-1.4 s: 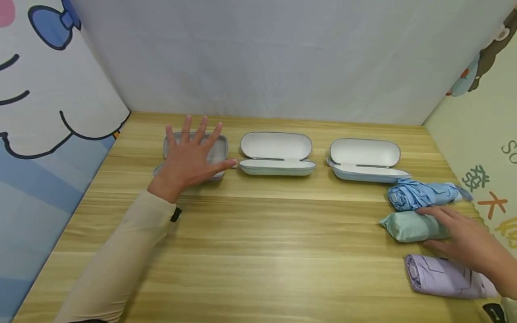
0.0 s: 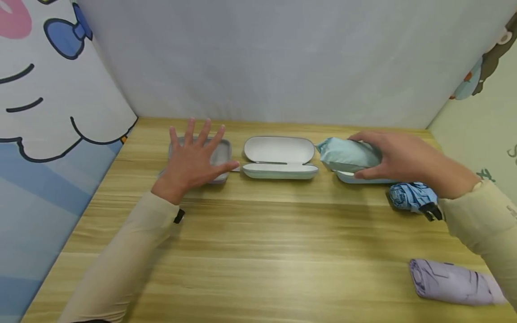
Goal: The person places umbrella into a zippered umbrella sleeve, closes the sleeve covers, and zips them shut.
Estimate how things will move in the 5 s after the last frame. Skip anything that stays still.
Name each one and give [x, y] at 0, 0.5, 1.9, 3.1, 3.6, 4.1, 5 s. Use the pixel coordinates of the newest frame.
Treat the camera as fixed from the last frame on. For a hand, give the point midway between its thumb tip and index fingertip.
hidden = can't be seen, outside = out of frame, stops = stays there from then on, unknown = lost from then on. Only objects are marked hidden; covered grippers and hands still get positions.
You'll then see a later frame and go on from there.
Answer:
mint green folded umbrella: [358, 156] [297, 134] [277, 163] [280, 168] [276, 174] [276, 174] hidden
mint green zippered umbrella case: [279, 161] [279, 161] [279, 161] [279, 161] [282, 167] [281, 172] [281, 175]
right hand: [342, 159] [289, 139] [269, 163] [282, 149] [279, 165] [279, 173] [280, 177]

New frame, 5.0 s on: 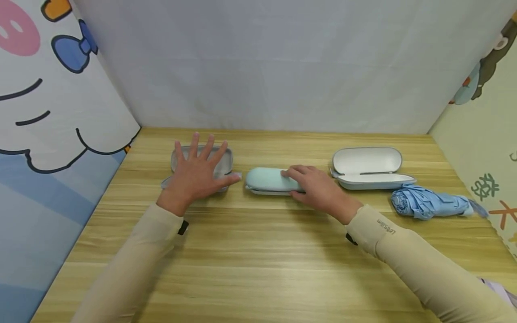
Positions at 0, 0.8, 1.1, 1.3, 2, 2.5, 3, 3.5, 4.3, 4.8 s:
mint green zippered umbrella case: [282, 181] [284, 187] [284, 192] [287, 193] [291, 194] [289, 194] [276, 193] [272, 195] [266, 192] [270, 189]
left hand: [231, 161] [244, 175] [260, 193] [270, 197] [275, 193] [282, 194] [278, 194] [274, 196] [270, 195] [272, 192]
right hand: [281, 183] [287, 191] [291, 195] [292, 196] [303, 196] [298, 197] [299, 198] [304, 201] [297, 213] [299, 207]

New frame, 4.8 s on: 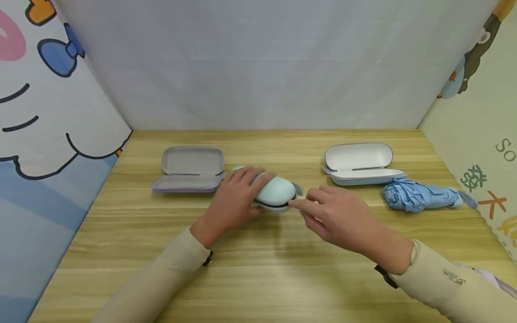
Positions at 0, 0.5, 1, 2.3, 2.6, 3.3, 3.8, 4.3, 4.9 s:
mint green zippered umbrella case: [263, 188] [263, 183] [268, 189] [274, 180] [278, 172] [290, 174] [282, 176] [293, 181] [292, 183]
left hand: [265, 191] [262, 189] [267, 192] [268, 180] [263, 173] [267, 178] [282, 178] [285, 177] [281, 179]
right hand: [292, 205] [304, 193] [293, 190] [283, 180] [295, 174] [308, 172] [291, 177] [290, 178] [300, 178]

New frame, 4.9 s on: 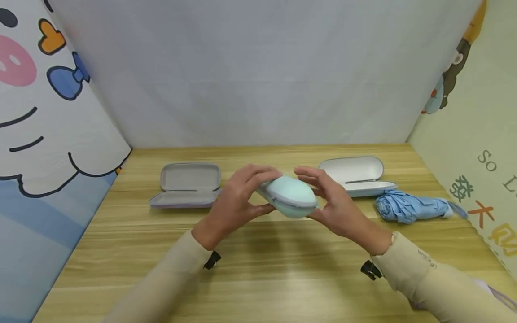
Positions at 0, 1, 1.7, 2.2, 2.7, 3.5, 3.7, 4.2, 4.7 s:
mint green zippered umbrella case: [285, 194] [273, 185] [267, 185] [265, 184] [260, 184] [257, 184] [255, 180] [249, 176] [255, 174]
left hand: [274, 190] [263, 183] [262, 186] [259, 185] [259, 183] [259, 183] [257, 179] [254, 173] [254, 174]
right hand: [292, 189] [271, 193] [279, 188] [280, 187] [279, 186] [284, 181] [284, 180] [281, 177] [295, 179]

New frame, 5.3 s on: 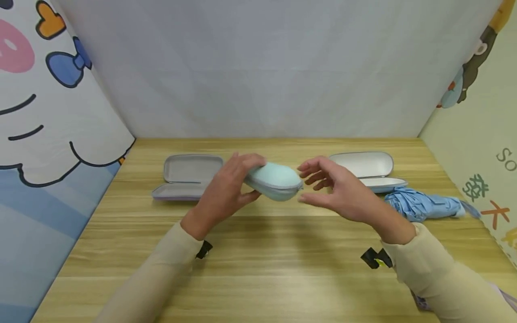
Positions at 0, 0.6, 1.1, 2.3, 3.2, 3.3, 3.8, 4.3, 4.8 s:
mint green zippered umbrella case: [268, 179] [276, 184] [279, 182] [272, 171] [267, 168] [276, 167] [273, 160] [270, 167] [271, 178]
left hand: [260, 177] [270, 183] [275, 183] [277, 174] [275, 172] [279, 170] [279, 163] [277, 170] [276, 183]
right hand: [293, 183] [281, 183] [284, 181] [281, 181] [295, 168] [291, 171] [285, 168] [283, 176] [286, 182]

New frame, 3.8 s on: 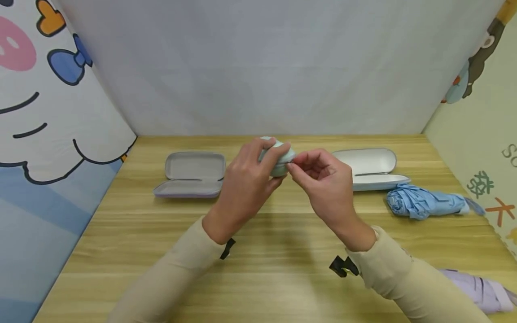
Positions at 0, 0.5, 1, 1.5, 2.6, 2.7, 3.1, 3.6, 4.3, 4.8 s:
mint green zippered umbrella case: [275, 157] [272, 164] [272, 175] [274, 177] [279, 175] [283, 177] [290, 172] [286, 174] [285, 162] [282, 161]
left hand: [280, 161] [278, 168] [278, 181] [283, 181] [264, 189] [264, 193] [268, 179] [282, 173] [282, 163] [281, 163]
right hand: [286, 166] [284, 173] [287, 179] [290, 182] [308, 169] [306, 168] [301, 173] [294, 176] [286, 176] [291, 171]

